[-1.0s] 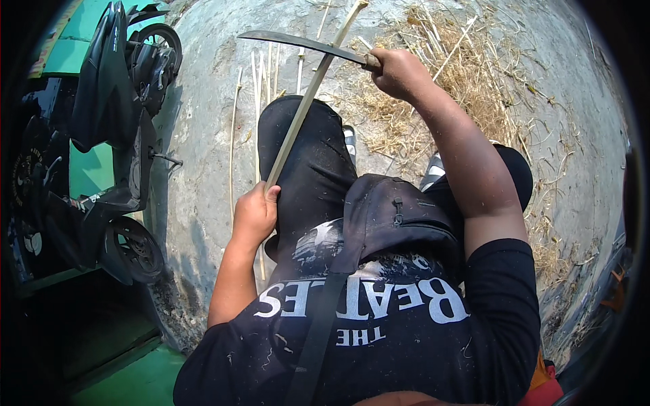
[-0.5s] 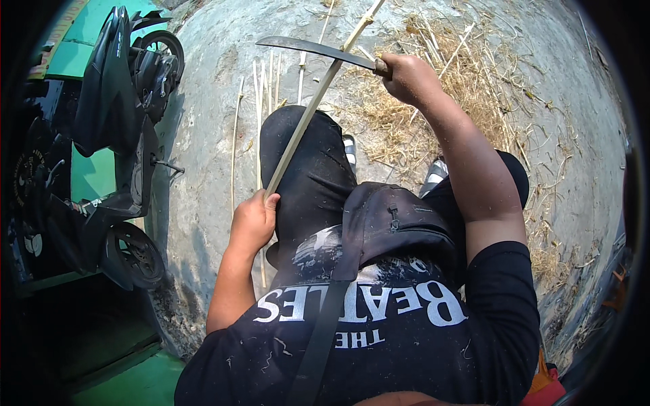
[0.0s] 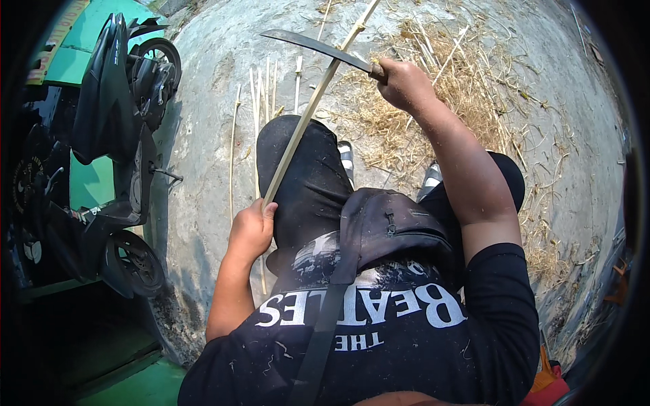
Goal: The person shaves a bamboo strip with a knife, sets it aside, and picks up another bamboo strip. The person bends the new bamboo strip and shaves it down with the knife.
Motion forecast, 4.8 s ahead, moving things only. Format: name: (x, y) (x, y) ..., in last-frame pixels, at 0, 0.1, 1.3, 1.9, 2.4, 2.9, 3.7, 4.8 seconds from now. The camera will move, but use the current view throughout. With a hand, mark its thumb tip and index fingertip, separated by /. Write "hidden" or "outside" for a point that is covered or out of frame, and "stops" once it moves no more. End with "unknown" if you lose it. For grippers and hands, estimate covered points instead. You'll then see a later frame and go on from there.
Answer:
long machete knife: (331, 51) (293, 95) (324, 89) (353, 46) (345, 51) (333, 54) (320, 76) (342, 43)
long bamboo strip: (311, 108) (306, 110) (322, 106) (322, 107) (322, 110) (318, 109) (325, 107) (323, 106)
left hand: (274, 202)/(265, 212) (276, 204)/(268, 213) (270, 213)/(262, 222) (263, 223)/(256, 232) (258, 230)/(252, 239) (263, 227)/(256, 237) (269, 222)/(263, 232) (277, 218)/(270, 228)
right hand: (375, 78)/(379, 76) (358, 92)/(362, 89) (379, 76)/(384, 75) (397, 70)/(403, 71) (392, 72)/(396, 71) (386, 78)/(388, 76) (381, 80)/(383, 81) (389, 77)/(392, 75)

